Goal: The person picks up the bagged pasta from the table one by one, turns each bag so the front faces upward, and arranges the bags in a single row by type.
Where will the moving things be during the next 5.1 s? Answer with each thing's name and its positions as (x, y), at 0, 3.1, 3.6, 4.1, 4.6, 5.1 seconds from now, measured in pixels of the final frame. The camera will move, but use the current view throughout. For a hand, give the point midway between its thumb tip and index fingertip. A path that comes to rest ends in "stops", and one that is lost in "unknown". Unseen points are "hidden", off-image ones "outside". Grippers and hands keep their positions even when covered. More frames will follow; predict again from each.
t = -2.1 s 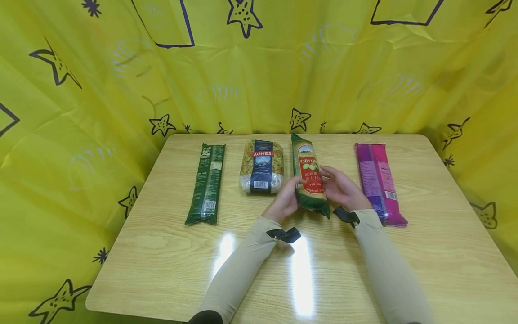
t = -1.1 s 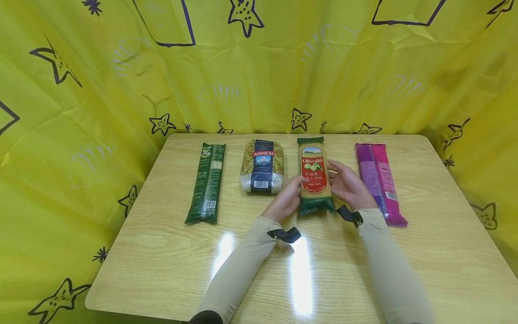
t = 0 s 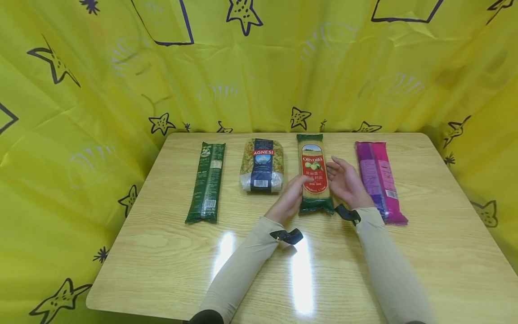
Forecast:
left hand: (319, 177) (378, 194) (375, 194) (382, 197) (384, 199) (379, 198)

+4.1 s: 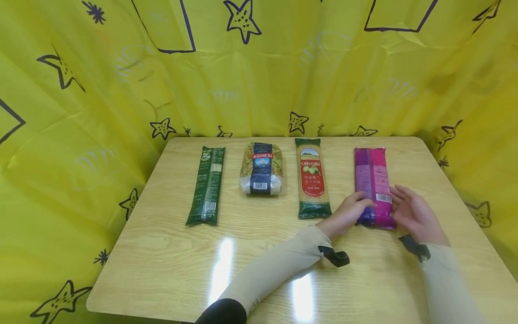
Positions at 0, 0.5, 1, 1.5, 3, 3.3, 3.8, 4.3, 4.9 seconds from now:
pink and purple spaghetti bag: (374, 186) (377, 186) (375, 183) (369, 181) (357, 180) (351, 180) (354, 182) stops
left hand: (378, 198) (380, 199) (375, 199) (373, 199) (370, 197) (366, 199) (366, 200) (365, 196) (369, 200)
right hand: (397, 186) (400, 183) (393, 179) (383, 176) (368, 179) (366, 179) (381, 182) (378, 183) (370, 184)

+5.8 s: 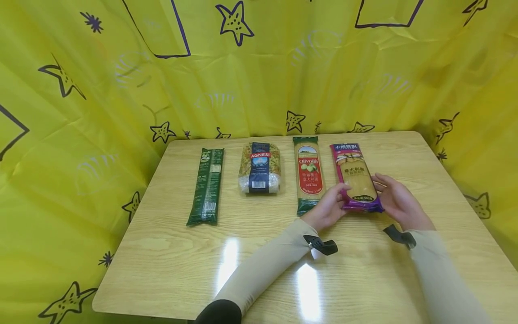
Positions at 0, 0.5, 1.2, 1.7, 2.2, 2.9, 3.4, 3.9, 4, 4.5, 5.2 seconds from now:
left hand: (356, 186) (357, 185) (359, 188) (357, 186) (343, 178) (296, 157) (237, 144) (202, 153) (198, 156) (193, 169) (199, 178)
right hand: (376, 175) (375, 172) (376, 171) (378, 169) (384, 159) (355, 139) (308, 131) (269, 140) (265, 143) (247, 158) (231, 182)

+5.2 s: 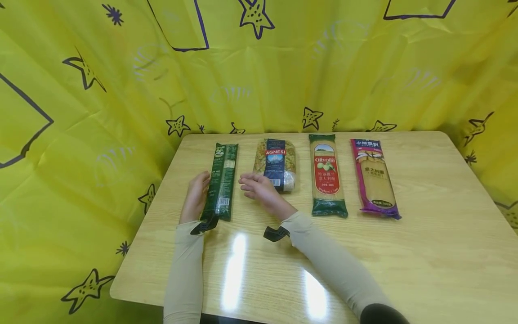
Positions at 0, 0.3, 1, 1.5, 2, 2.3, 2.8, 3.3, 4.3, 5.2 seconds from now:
green Olivoila spaghetti bag: (221, 181) (221, 181) (225, 180) (225, 180) (227, 181) (227, 182) (231, 179) (231, 177) (226, 176) (221, 177)
left hand: (213, 174) (216, 176) (217, 175) (218, 177) (215, 178) (219, 179) (226, 179) (227, 178) (224, 178) (222, 176)
right hand: (245, 179) (240, 188) (241, 187) (240, 186) (241, 186) (236, 187) (239, 186) (236, 184) (226, 189) (218, 198)

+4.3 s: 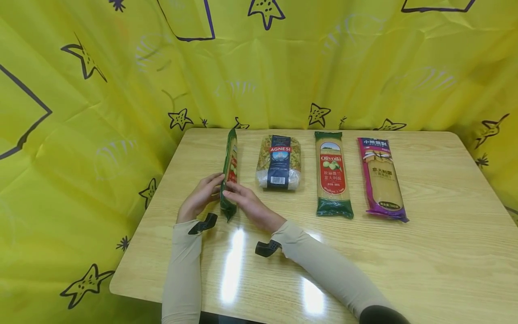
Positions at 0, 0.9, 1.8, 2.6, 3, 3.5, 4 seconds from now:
right hand: (229, 186) (221, 196) (232, 186) (241, 182) (238, 186) (248, 180) (240, 183)

